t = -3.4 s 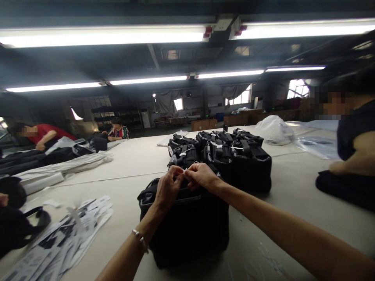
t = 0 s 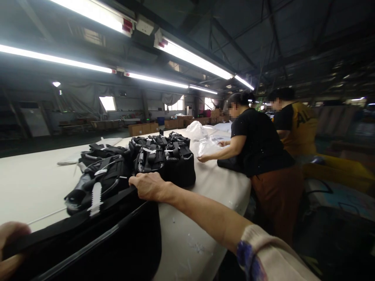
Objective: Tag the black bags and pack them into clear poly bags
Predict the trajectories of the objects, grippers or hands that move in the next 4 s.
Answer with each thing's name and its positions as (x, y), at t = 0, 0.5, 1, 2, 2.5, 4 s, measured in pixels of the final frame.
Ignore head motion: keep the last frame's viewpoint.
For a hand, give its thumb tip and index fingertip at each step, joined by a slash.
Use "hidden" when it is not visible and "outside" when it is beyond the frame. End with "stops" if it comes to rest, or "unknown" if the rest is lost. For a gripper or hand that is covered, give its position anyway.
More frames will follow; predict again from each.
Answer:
black bag with grey trim: (94, 246) (89, 255) (86, 277) (111, 237) (111, 237) (100, 280)
white serrated plastic tie: (96, 198) (96, 198) (96, 198) (93, 201) (91, 202) (102, 208)
right hand: (135, 189)/(128, 187) (134, 187)/(127, 186) (143, 189)/(138, 192) unknown

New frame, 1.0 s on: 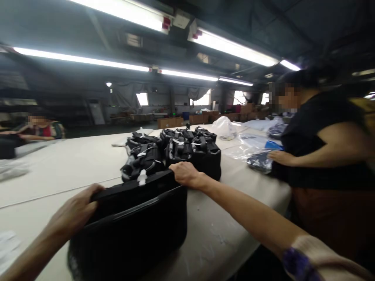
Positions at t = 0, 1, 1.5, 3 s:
black bag with grey trim: (132, 226) (147, 205) (147, 205) (141, 232)
white serrated plastic tie: (142, 178) (142, 174) (141, 172) (153, 177)

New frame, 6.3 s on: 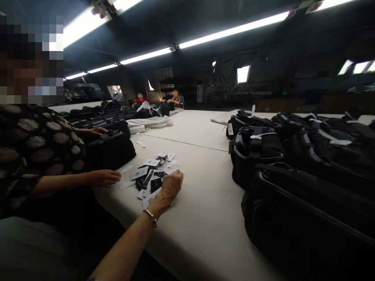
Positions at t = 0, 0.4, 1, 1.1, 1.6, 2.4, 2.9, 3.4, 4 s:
pile of paper hang tags: (154, 178) (181, 192) (184, 188) stops
black and white hang tag with string: hidden hidden (212, 221) (213, 221) (215, 220) (235, 226) (231, 248) hidden hidden
left hand: (181, 177)/(181, 181) (232, 208)/(227, 211) (202, 194)/(209, 183) (207, 195)/(215, 191) (205, 169)/(206, 172) (196, 158)/(198, 161) (199, 164)/(198, 168) (254, 182)/(251, 181) (289, 200)/(282, 203)

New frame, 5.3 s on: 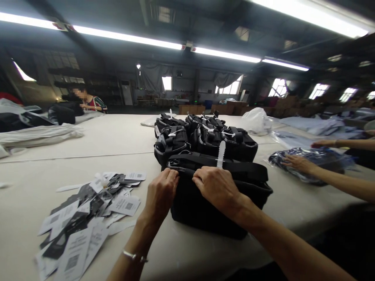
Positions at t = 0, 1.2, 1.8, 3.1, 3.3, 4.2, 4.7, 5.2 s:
black bag with grey trim: (216, 195) (216, 195) (216, 195) (216, 195) (216, 195) (215, 194) (226, 207) (281, 155)
left hand: (177, 174)/(178, 178) (183, 181)/(180, 180) (186, 180)/(183, 180) (193, 185)/(195, 190) (193, 187)/(195, 193) (176, 192)/(167, 175) (191, 197)/(185, 188) (209, 192)/(205, 184)
right hand: (196, 176)/(198, 182) (205, 199)/(204, 198) (189, 180)/(188, 185) (195, 183)/(194, 184) (195, 185)/(195, 185) (248, 176)/(249, 168) (270, 206)/(270, 193) (295, 155)/(310, 158)

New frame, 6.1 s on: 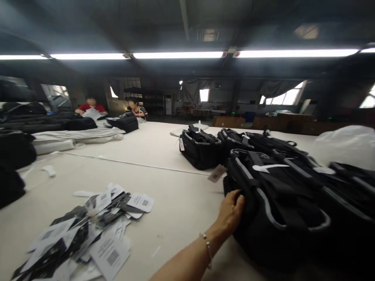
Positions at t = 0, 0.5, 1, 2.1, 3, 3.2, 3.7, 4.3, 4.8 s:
black bag with grey trim: (275, 209) (262, 197) stops
black and white hang tag with string: hidden hidden hidden (105, 248) (117, 273) outside outside outside outside
black bag with grey trim: hidden outside outside outside outside outside outside (155, 178) (169, 229)
left hand: (243, 194)/(241, 189) (239, 223)/(234, 204) outside (102, 212)/(108, 219) (100, 197)/(104, 210) unknown

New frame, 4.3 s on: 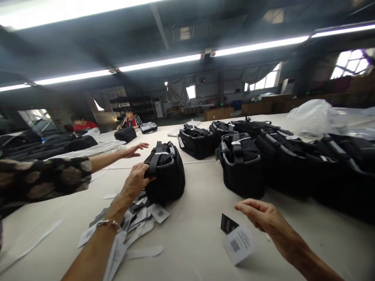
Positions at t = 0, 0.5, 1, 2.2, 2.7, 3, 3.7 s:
black and white hang tag with string: (237, 243) (283, 247) (287, 245) outside outside outside outside
black bag with grey trim: (165, 173) (186, 195) (194, 243) stops
left hand: (155, 175)/(152, 170) (162, 203)/(157, 199) (121, 256)/(113, 246) (170, 239)/(173, 242) (168, 246)/(172, 253) (165, 245)/(168, 251) outside
right hand: (238, 205)/(236, 213) (277, 203)/(269, 209) (258, 195)/(251, 196) (191, 224)/(176, 230) (191, 236)/(178, 250) (190, 230)/(171, 206) outside/(233, 265)

